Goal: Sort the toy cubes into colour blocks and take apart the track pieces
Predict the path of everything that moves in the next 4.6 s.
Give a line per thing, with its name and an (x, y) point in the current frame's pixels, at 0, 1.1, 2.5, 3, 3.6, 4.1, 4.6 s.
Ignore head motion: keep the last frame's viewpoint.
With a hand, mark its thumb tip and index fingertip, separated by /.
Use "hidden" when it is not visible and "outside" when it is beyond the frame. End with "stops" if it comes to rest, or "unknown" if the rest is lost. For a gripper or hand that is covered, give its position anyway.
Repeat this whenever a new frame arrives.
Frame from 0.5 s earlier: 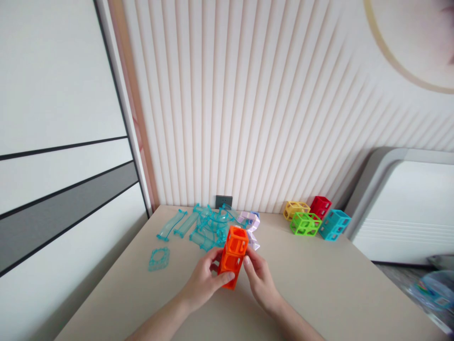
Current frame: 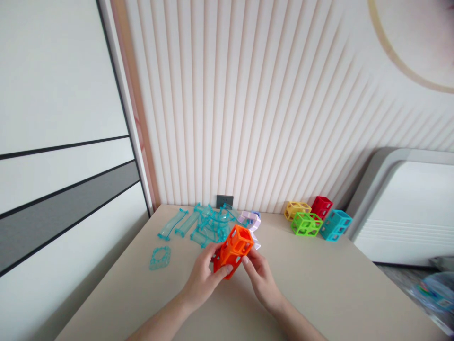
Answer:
orange cube block tower: (233, 251) (236, 251) (233, 245) (235, 247) (256, 233) (357, 241) (361, 250)
left hand: (232, 264)/(230, 251) (228, 265)/(226, 246) (227, 257)/(228, 245) (227, 261)/(231, 247) (227, 257)/(229, 247) (228, 260)/(230, 263) (228, 261)/(230, 262)
right hand: (244, 257)/(234, 248) (239, 260)/(234, 251) (238, 261)/(232, 249) (238, 263)/(232, 250) (256, 248)/(256, 237) (350, 248)/(354, 249) (355, 258)/(357, 257)

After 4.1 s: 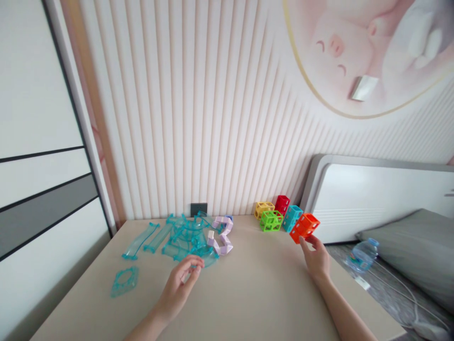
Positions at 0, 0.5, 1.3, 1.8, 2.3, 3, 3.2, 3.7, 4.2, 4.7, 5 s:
translucent teal square track plate: (125, 280) (125, 280) (125, 280) (125, 280) (125, 280) (125, 280) (125, 280) (125, 280) (127, 281) (178, 243) (184, 244)
translucent teal square track plate: hidden hidden hidden hidden hidden (206, 250) (202, 248) (207, 246) (208, 250) (212, 246) (212, 240)
left hand: (200, 266)/(203, 269) (200, 267)/(203, 268) (186, 257)/(192, 249) (190, 263)/(194, 248) (183, 261)/(194, 251) (184, 263)/(193, 260) (183, 264)/(194, 260) (177, 271)/(189, 263) (123, 291)/(136, 273) (180, 247)/(179, 233) (186, 246)/(186, 237)
right hand: (300, 235)/(304, 236) (305, 243)/(308, 242) (295, 244)/(295, 237) (204, 256)/(194, 252) (199, 260)/(195, 245) (203, 260)/(196, 255) (204, 259)/(197, 256) (217, 245)/(213, 242) (218, 246)/(212, 249) (223, 244)/(216, 245) (217, 247)/(216, 240)

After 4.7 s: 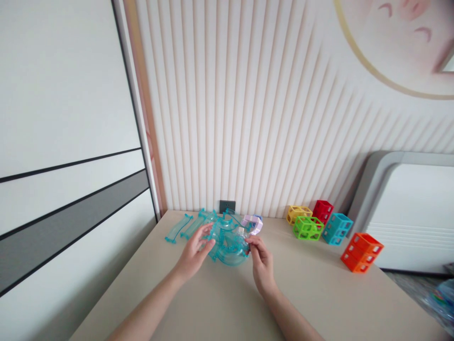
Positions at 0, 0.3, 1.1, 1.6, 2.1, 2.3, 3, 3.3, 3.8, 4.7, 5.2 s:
translucent teal square track plate: (209, 236) (215, 237) (223, 247) (221, 246) (222, 248) (222, 249) (225, 251) stops
translucent teal square track plate: (240, 244) (240, 238) (232, 247) (230, 247) (230, 246) (229, 247) (230, 250) stops
left hand: (211, 240)/(210, 227) (216, 240)/(215, 232) (225, 255)/(226, 253) (223, 254)/(221, 254) (227, 258)/(226, 251) (227, 258)/(229, 252) (229, 262)/(232, 255) (223, 253)/(225, 257) (224, 254)/(228, 255) (224, 256)/(226, 257) (224, 260)/(229, 261)
right hand: (252, 244)/(245, 244) (246, 246)/(244, 239) (235, 261)/(236, 246) (231, 258)/(233, 242) (233, 259)/(234, 245) (234, 261)/(233, 247) (233, 261)/(231, 255) (232, 263)/(229, 256) (233, 261)/(229, 259) (237, 257)/(231, 249) (232, 258)/(229, 258)

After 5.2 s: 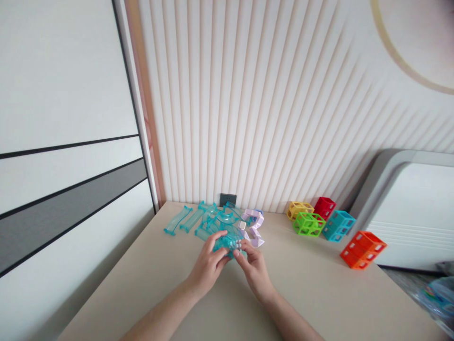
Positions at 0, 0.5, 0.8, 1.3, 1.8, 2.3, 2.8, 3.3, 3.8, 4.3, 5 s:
left hand: (226, 253)/(231, 255) (226, 254)/(233, 250) (224, 249)/(225, 233) (224, 245)/(225, 232) (224, 246)/(224, 232) (226, 250)/(224, 233) (229, 255)/(227, 234) (230, 261)/(228, 229) (228, 251)/(228, 229) (225, 246)/(225, 228) (229, 254)/(229, 232)
right hand: (234, 251)/(232, 251) (234, 252)/(230, 249) (240, 250)/(233, 243) (235, 259)/(226, 252) (238, 255)/(230, 239) (239, 252)/(235, 233) (240, 251)/(234, 235) (246, 249)/(236, 240) (245, 247)/(236, 242) (231, 260)/(235, 237) (226, 266)/(230, 238)

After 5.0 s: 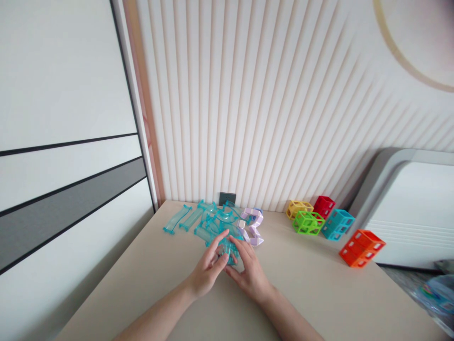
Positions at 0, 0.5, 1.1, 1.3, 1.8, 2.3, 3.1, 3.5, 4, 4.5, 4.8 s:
translucent teal square track plate: (228, 249) (243, 238) (279, 230) stops
translucent teal square track plate: (229, 250) (244, 239) (279, 230) stops
left hand: (228, 253)/(228, 231) (217, 238)/(221, 228) (223, 244)/(230, 237) (223, 244)/(230, 238) (225, 245)/(230, 238) (226, 247)/(231, 239) stops
right hand: (226, 265)/(229, 237) (241, 247)/(247, 225) (276, 232)/(286, 218) (276, 231)/(287, 219) (278, 234)/(286, 222) (278, 234)/(284, 224) stops

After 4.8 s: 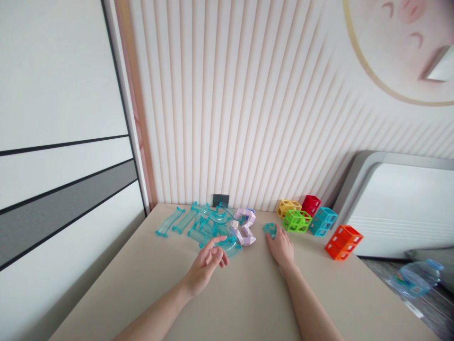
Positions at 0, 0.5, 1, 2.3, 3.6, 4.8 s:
translucent teal square track plate: (270, 229) (270, 229) (270, 229) (271, 226) (269, 214) (268, 212)
translucent teal square track plate: (270, 229) (270, 229) (270, 229) (271, 226) (269, 214) (268, 212)
left hand: (222, 249)/(227, 238) (223, 250)/(227, 239) (223, 251)/(227, 239) (225, 253)/(229, 241) (226, 255)/(229, 243) (211, 249)/(215, 235)
right hand: (270, 234)/(275, 225) (271, 234)/(279, 224) (271, 235)/(278, 225) (274, 233)/(275, 229) (265, 224)/(265, 222) (261, 231)/(257, 230)

